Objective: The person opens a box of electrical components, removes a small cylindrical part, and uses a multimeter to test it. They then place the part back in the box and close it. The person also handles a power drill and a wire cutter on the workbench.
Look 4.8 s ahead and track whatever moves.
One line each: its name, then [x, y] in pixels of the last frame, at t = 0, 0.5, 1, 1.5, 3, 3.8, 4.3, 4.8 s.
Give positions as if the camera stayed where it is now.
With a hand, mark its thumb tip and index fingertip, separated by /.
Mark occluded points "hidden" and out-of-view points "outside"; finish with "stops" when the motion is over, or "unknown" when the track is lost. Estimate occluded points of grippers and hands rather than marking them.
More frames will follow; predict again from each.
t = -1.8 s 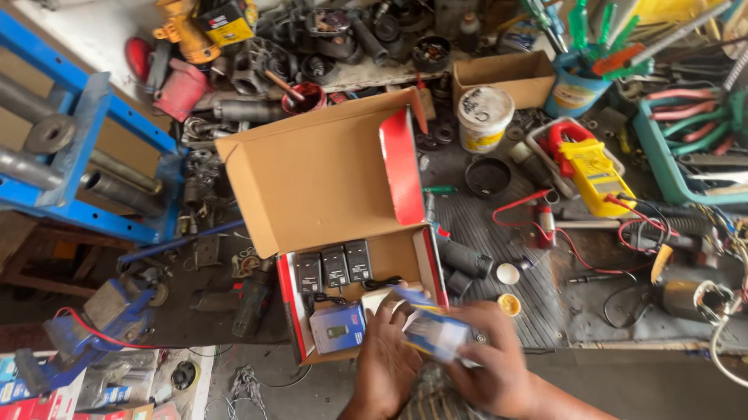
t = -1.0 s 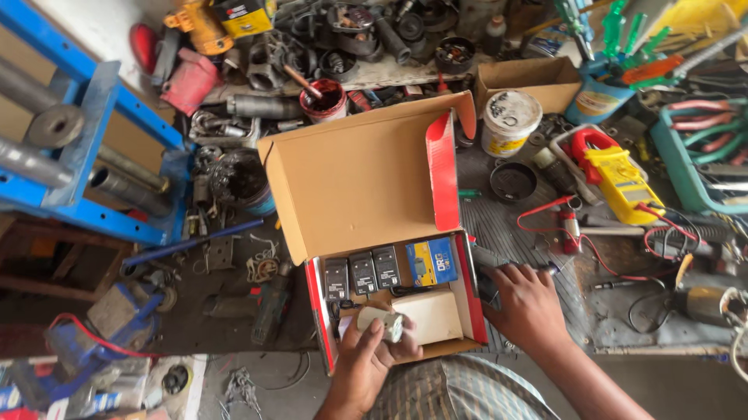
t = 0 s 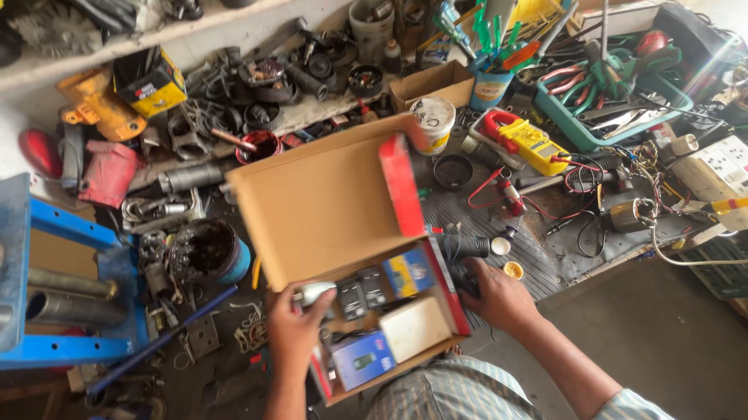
red cardboard switches box: [356, 262] [263, 254] stops
small silver cylindrical motor: [316, 295] [243, 303] [369, 313] [417, 268] [458, 272] [437, 272] [444, 280] [457, 283]
small black adapter with thin wire: [465, 280] [476, 304] [464, 304] [467, 301] [467, 301] [467, 301] [467, 301] hidden
left hand: [328, 290]/[312, 285] [252, 296]/[242, 295] [380, 316]/[363, 301] [433, 272]/[407, 255] [472, 283]/[444, 268] [452, 281]/[425, 270] [465, 289]/[435, 270] [483, 294]/[453, 268]
right hand: [463, 293]/[468, 261] [486, 280]/[469, 267] [449, 266]/[435, 278] [475, 270]/[460, 253] [477, 274]/[471, 264] [483, 261]/[476, 260] [481, 269]/[475, 265] [482, 286]/[477, 273]

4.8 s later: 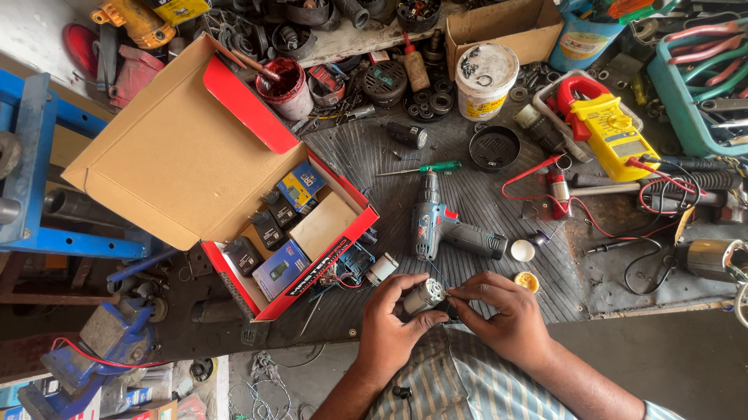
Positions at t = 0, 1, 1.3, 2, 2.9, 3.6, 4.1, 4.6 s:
small silver cylindrical motor: [423, 296] [448, 288] [461, 285] [461, 290] [458, 285] [473, 291] stops
left hand: [448, 318]/[424, 277] [461, 303]/[439, 269] [438, 299]/[414, 253] [437, 281]/[436, 259] [466, 295]/[451, 269] [481, 309]/[468, 257] [411, 256]/[391, 268] [432, 273]/[423, 266]
right hand: [456, 306]/[454, 290] [448, 313]/[463, 278] [463, 305]/[473, 270] [466, 312]/[471, 268] [462, 310]/[467, 265] [460, 314]/[475, 265] [462, 310]/[468, 256] [464, 316]/[470, 261]

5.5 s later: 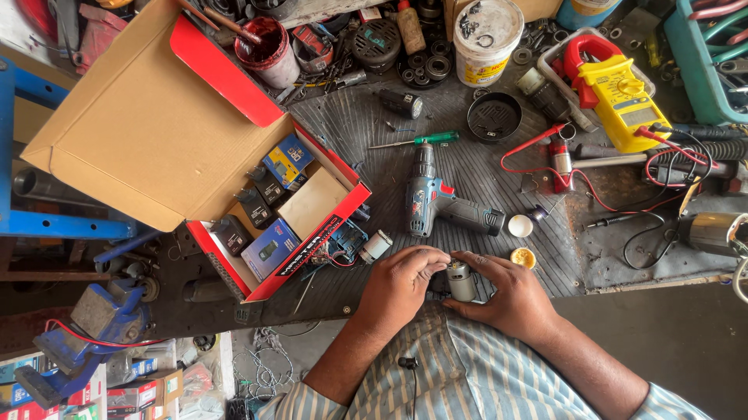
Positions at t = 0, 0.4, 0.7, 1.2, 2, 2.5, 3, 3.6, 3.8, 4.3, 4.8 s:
small silver cylindrical motor: [460, 281] [460, 282] [460, 282] [460, 282] [460, 282] [462, 282] [461, 283] [461, 285] [460, 285] [463, 280] [441, 291]
left hand: [438, 266]/[443, 257] [445, 266]/[443, 258] [446, 268]/[445, 259] [446, 267]/[444, 260] [446, 268]/[442, 260] [445, 267]/[443, 259] [445, 268]/[443, 261] [446, 271]/[445, 262] [447, 272]/[445, 264] [422, 247]/[414, 245] [445, 296]/[436, 285]

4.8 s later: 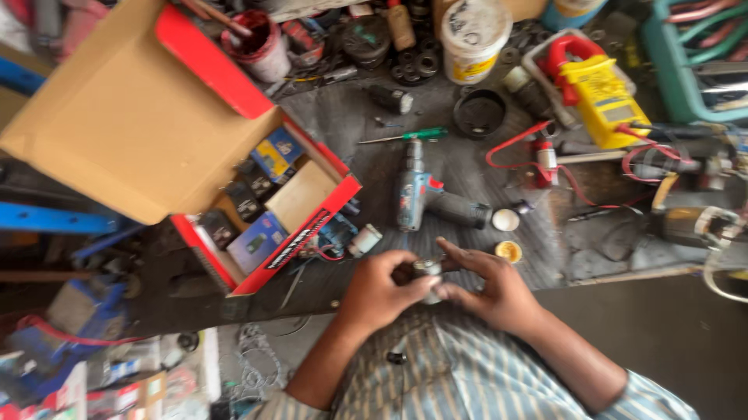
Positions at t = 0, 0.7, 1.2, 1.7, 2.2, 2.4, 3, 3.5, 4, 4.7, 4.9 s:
small silver cylindrical motor: [429, 280] [205, 207] [212, 226] [184, 231] [78, 277] [169, 343] [183, 271] [209, 280] [201, 327] [265, 327] [264, 325]
small blue and yellow carton: [276, 153] [276, 153] [276, 153] [254, 144] [250, 305] [292, 359] [308, 294] [317, 272] [288, 312] [313, 332] [309, 332]
left hand: [432, 284]/[424, 274] [223, 204]/[212, 197] [221, 233]/[221, 212] [188, 244]/[184, 220] [53, 307]/[98, 262] [128, 355]/[191, 312] [157, 273]/[206, 274] [195, 281]/[231, 267] [206, 355]/[192, 308] [168, 334]/[220, 272] [223, 330]/[265, 289]
right hand: [439, 297]/[439, 244] [459, 253]/[467, 222] [236, 202]/[237, 183] [200, 163]/[210, 98] [196, 328]/[190, 324] [237, 380]/[218, 362] [270, 309]/[267, 285] [281, 277]/[283, 270] [244, 344]/[237, 364] [281, 355]/[289, 375] [282, 354]/[296, 370]

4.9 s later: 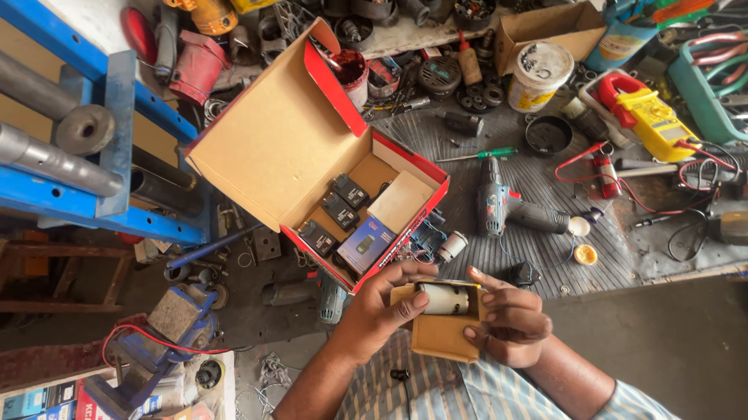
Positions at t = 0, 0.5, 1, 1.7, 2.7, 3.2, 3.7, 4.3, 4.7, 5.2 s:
red cardboard switches box: [327, 175] [327, 175] [327, 175] [327, 175] [327, 175] [378, 185] [395, 201] [389, 204] stops
small blue and yellow carton: [446, 318] [450, 312] [453, 290] [445, 281] [366, 151] hidden hidden hidden hidden hidden
left hand: [422, 297]/[430, 270] [435, 294]/[438, 264] [435, 287]/[439, 270] [424, 285]/[428, 278] [250, 193]/[181, 182] [321, 231]/[283, 204] [382, 291]/[348, 259] [398, 306]/[378, 295] [403, 295]/[381, 271] [398, 305]/[375, 277]
right hand: [457, 326]/[478, 337] [456, 313]/[478, 286] [455, 308]/[466, 294] [453, 300]/[465, 279] [363, 138]/[381, 125] [393, 148]/[376, 119] [474, 170]/[496, 100] [510, 186]/[524, 158] [507, 193]/[470, 168] [510, 212]/[484, 172]

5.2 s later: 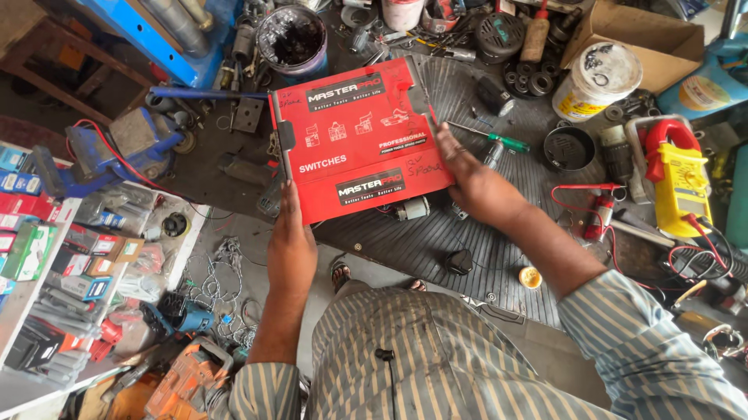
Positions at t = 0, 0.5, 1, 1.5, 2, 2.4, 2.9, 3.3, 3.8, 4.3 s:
red cardboard switches box: [360, 138] [357, 134] [358, 129] [354, 121] [462, 209] outside outside hidden hidden hidden
left hand: [304, 217]/[288, 177] [317, 208]/[282, 172] [320, 203]/[268, 158] [309, 193]/[279, 130] [336, 234]/[348, 187] outside outside unknown
right hand: [451, 186]/[438, 127] [444, 180]/[435, 156] [437, 179]/[445, 99] [418, 160]/[404, 102] [577, 375]/[596, 286] outside outside unknown

